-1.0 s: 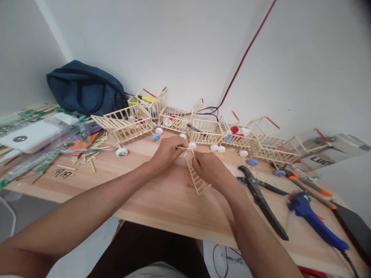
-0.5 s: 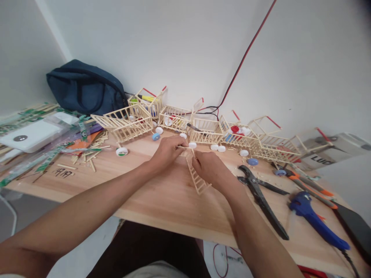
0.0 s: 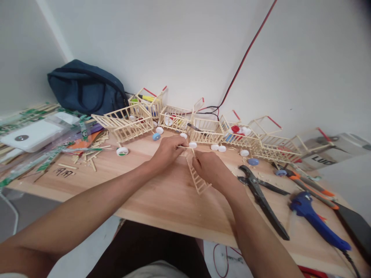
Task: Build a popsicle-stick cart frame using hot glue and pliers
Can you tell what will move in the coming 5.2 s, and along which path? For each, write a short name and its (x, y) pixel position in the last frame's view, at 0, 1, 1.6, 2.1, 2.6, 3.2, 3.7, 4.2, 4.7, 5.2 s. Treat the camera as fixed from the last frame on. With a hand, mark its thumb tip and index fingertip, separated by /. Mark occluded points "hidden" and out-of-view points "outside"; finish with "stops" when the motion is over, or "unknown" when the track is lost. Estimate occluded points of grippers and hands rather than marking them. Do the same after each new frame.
left hand: (186, 149)/(187, 151) (186, 148)/(187, 150) (186, 149)/(186, 150) (186, 149)/(186, 150) (185, 149)/(187, 150) (184, 149)/(187, 150) (180, 149)/(190, 143) (172, 152)/(181, 135) (171, 151)/(172, 151) (172, 150)/(171, 154)

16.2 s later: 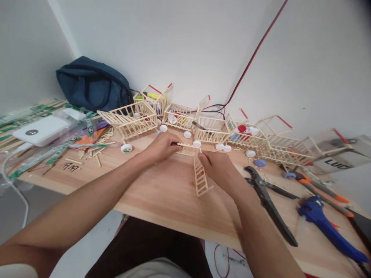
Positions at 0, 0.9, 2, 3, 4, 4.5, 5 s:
left hand: (180, 148)/(177, 153) (180, 148)/(178, 153) (181, 148)/(179, 153) (182, 147)/(179, 151) (186, 146)/(187, 147) stops

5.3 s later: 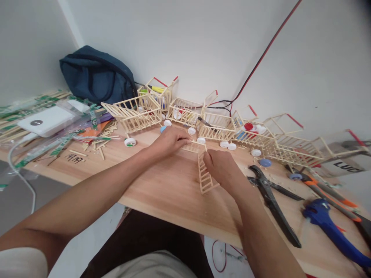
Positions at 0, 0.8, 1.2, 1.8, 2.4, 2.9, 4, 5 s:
right hand: (207, 153)/(206, 164) (210, 156)/(213, 167) (212, 158)/(217, 169) (210, 158)/(214, 169) (210, 158)/(211, 168) (209, 157)/(209, 167) stops

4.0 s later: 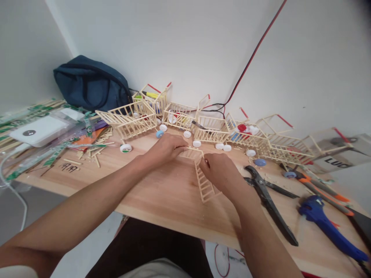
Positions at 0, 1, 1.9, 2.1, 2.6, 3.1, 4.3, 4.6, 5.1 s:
ladder-like wooden stick cart frame: (201, 175) (201, 174) (201, 174) (201, 174) (201, 174) (200, 174) (188, 166) (187, 169) (189, 177)
left hand: (188, 149)/(188, 151) (189, 149)/(186, 153) (189, 149)/(186, 153) (189, 149)/(185, 153) (188, 149)/(186, 153) (189, 148)/(187, 152) (184, 141)/(183, 139) (186, 143)/(186, 141) (184, 145)/(189, 145)
right hand: (205, 160)/(205, 169) (205, 159)/(205, 168) (205, 160)/(205, 168) (205, 160)/(205, 168) (205, 160)/(205, 168) (204, 157)/(205, 169) (199, 192)/(198, 197) (195, 196)/(194, 202) (188, 221)/(192, 220)

